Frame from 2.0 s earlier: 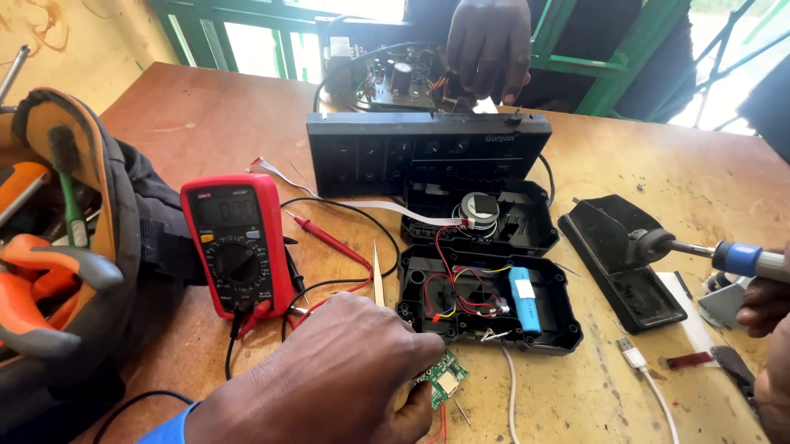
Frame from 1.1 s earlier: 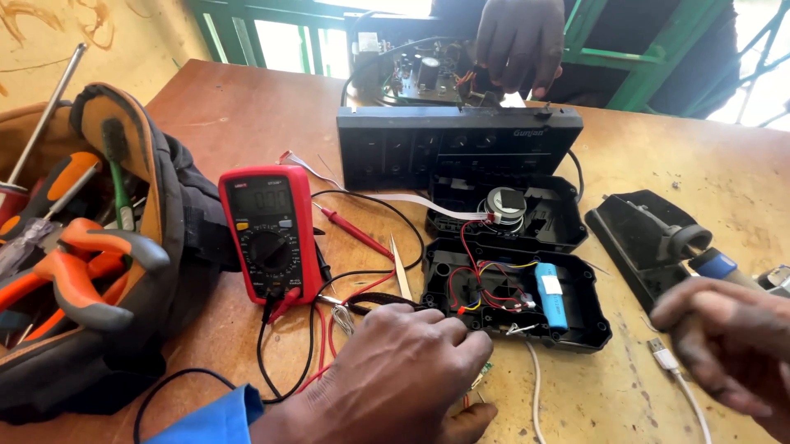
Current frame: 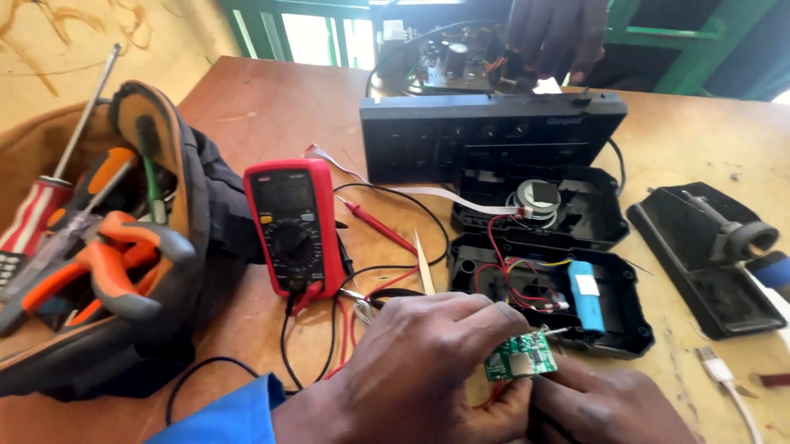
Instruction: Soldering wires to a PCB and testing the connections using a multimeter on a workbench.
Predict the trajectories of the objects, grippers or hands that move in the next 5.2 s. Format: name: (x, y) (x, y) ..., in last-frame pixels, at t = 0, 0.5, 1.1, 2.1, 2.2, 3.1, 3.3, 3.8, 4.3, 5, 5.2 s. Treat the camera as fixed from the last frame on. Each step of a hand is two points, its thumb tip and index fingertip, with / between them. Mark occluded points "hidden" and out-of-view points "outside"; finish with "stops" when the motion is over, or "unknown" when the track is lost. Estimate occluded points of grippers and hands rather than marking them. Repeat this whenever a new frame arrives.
small green circuit board: (520, 356) (531, 350) (558, 365) (564, 380) (564, 380) (559, 384) (557, 391) (544, 349) (533, 355) (543, 361) (541, 362)
left hand: (522, 378)/(521, 338) (526, 362)/(528, 314) (548, 374)/(551, 356) (542, 358)/(549, 370) (541, 357)/(548, 369) (538, 362)/(546, 361) (537, 361)/(544, 353) (549, 344)/(501, 254) (539, 352)/(507, 277) (546, 361)/(518, 271) (544, 359)/(520, 274)
right hand: (519, 414)/(512, 391) (547, 374)/(558, 305) (575, 383)/(569, 364) (599, 357)/(559, 368) (597, 360)/(558, 368) (589, 381)/(564, 379) (582, 390)/(565, 391) (575, 378)/(569, 396) (565, 400)/(556, 414) (565, 405)/(555, 406) (568, 400)/(553, 406)

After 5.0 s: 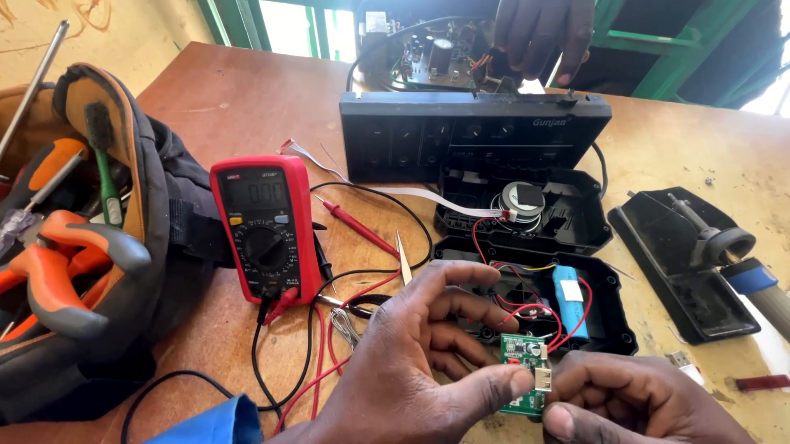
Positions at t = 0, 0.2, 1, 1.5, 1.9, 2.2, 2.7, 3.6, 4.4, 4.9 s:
small green circuit board: (526, 374) (523, 375) (509, 426) (491, 429) stops
red digital multimeter: (265, 229) (265, 229) (265, 229) (265, 229) (265, 229) (265, 229) (265, 229) (265, 229) (289, 267) (257, 161)
red multimeter probe: (359, 227) (359, 227) (359, 227) (359, 227) (359, 227) (359, 227) (350, 222) (332, 213) (338, 156) outside
black multimeter probe: (323, 259) (323, 259) (323, 259) (323, 259) hidden hidden hidden hidden (364, 202) outside
small coil of solder wire: (344, 327) (344, 327) (344, 327) (344, 327) (344, 327) (357, 358) hidden hidden hidden hidden
left hand: (532, 380)/(502, 282) (530, 379)/(504, 284) (488, 440)/(531, 345) (504, 390)/(517, 368) (395, 332)/(413, 318) (329, 352)/(377, 348) (328, 305)/(345, 296) (97, 157)/(63, 108) (299, 219)/(277, 155) (328, 227)/(325, 137)
right hand: (546, 415)/(536, 417) (549, 411)/(534, 416) (549, 411)/(556, 385) (525, 438)/(507, 398) (547, 388)/(536, 352) (544, 378)/(540, 357) (386, 218)/(383, 220) (308, 234)/(337, 235) (351, 174)/(365, 207) outside

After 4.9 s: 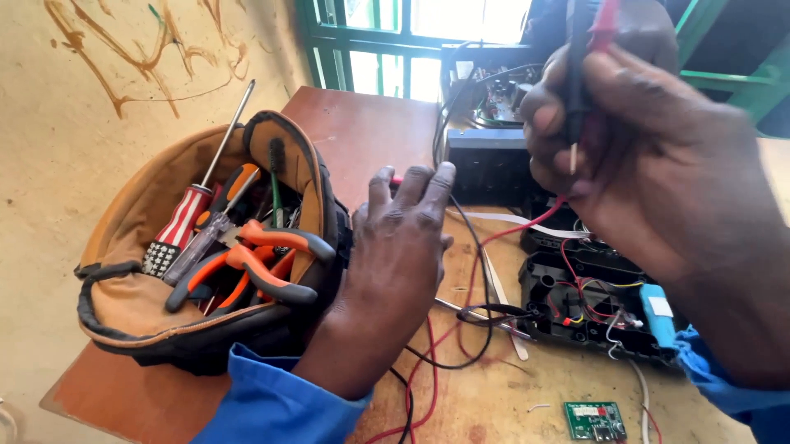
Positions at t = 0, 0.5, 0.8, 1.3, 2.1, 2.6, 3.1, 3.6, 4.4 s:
red digital multimeter: (396, 184) (412, 209) (432, 243) (432, 243) (416, 234) (414, 219) (416, 234) stops
red multimeter probe: (604, 37) (741, 259) outside (706, 386) (467, 219) (442, 229) (420, 237) (422, 238) (573, 229)
black multimeter probe: (576, 74) (643, 194) (679, 258) (731, 352) (458, 239) (416, 238) (431, 243) (434, 238) (581, 261)
left hand: (444, 238)/(450, 167) (438, 227)/(462, 130) (438, 201)/(370, 119) (354, 369)/(475, 261) (407, 183)/(399, 185) (387, 212)/(399, 198) (384, 210)/(405, 190) (391, 222)/(406, 191) (386, 184)/(413, 161)
right hand: (590, 67)/(580, 83) (735, 143)/(718, 146) (736, 383)/(683, 400) (692, 413)/outside (427, 255)/(463, 269) (397, 245)/(427, 253) (425, 264)/(425, 271) (419, 257)/(412, 268) (592, 233)/(533, 267)

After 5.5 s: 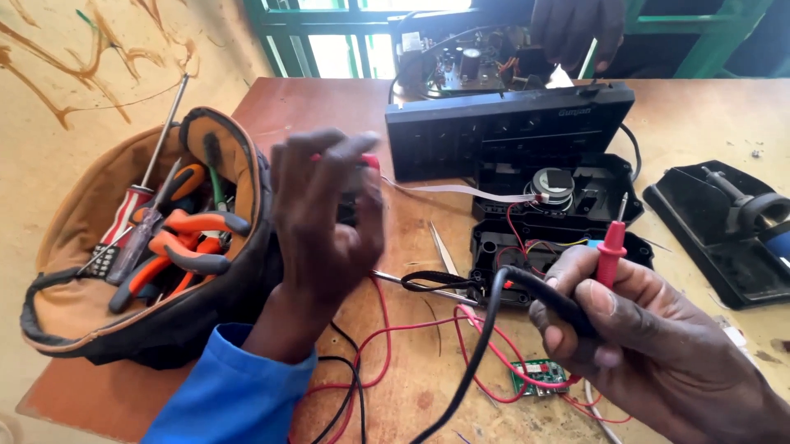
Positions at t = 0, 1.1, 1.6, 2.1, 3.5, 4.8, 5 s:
small green circuit board: (539, 377) (539, 377) (539, 377) (539, 377) (508, 355) (501, 352) (502, 352)
red multimeter probe: (605, 274) (609, 333) (771, 245) hidden (646, 350) (570, 399) (566, 392)
black multimeter probe: (562, 306) (442, 301) (491, 346) (478, 366) (471, 373) (433, 353) (429, 364)
left hand: (367, 183)/(381, 151) (491, 303)/(483, 285) (513, 352)/(517, 334) (506, 358)/(507, 350) (507, 378)/(497, 363) (464, 348)/(471, 345) (461, 355)/(476, 357)
right hand: (591, 298)/(562, 299) (600, 351)/(547, 373) (735, 271)/(636, 271) unknown

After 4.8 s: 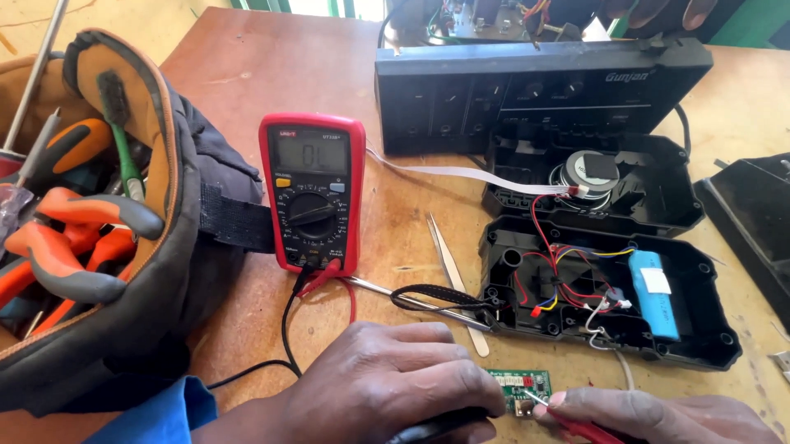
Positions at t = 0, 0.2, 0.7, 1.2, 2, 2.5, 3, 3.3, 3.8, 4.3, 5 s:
red multimeter probe: (586, 429) (588, 429) (603, 431) (603, 431) (602, 431) (639, 421) (646, 409) (642, 410) (639, 407) (634, 407) (631, 407)
black multimeter probe: (444, 423) (438, 440) (442, 417) (440, 428) (443, 420) (445, 417) (446, 414) (445, 416) (446, 406) (446, 411) (446, 414)
left hand: (495, 426)/(497, 408) (489, 435)/(505, 427) (480, 438)/(492, 411) (477, 442)/(493, 417) (473, 434)/(494, 410) (473, 434)/(490, 409) (475, 433)/(496, 406) (476, 435)/(495, 405) (478, 431)/(492, 402) (482, 432)/(498, 403) (480, 435)/(498, 408)
right hand: outside/(554, 399) outside/(548, 396) (574, 440)/(543, 389) (573, 440)/(545, 396) (565, 428)/(546, 395) (602, 433)/(569, 383) (572, 408)/(559, 373) (573, 410)/(559, 374) (567, 414)/(553, 375) (560, 415)/(546, 377) (557, 413)/(543, 377)

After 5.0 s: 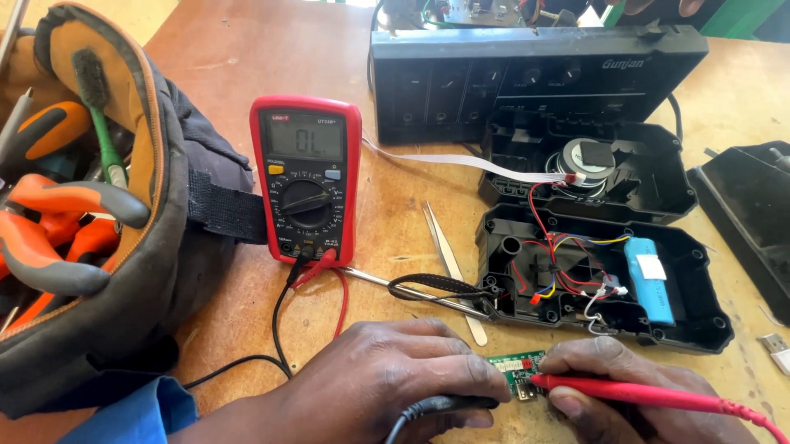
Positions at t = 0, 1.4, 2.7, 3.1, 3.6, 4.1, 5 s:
small green circuit board: (518, 374) (526, 381) (524, 377) (523, 374) (515, 384) (560, 355) (571, 335)
red multimeter probe: (630, 392) (695, 389) (584, 410) (553, 417) (561, 380) (637, 359) (687, 344)
black multimeter probe: (453, 403) (444, 407) (458, 406) (456, 407) (454, 405) (477, 380) (489, 385)
left hand: (488, 422)/(505, 396) (487, 430)/(503, 398) (493, 424)/(504, 394) (492, 419)/(504, 391) (490, 426)/(502, 393) (554, 365)/(540, 336) (557, 335)/(541, 307)
right hand: (558, 400)/(543, 365) (572, 371)/(600, 331) (590, 438)/(549, 387) outside/(532, 404) (541, 406)/(526, 370) (594, 381)/(580, 321) (663, 318)/(594, 321)

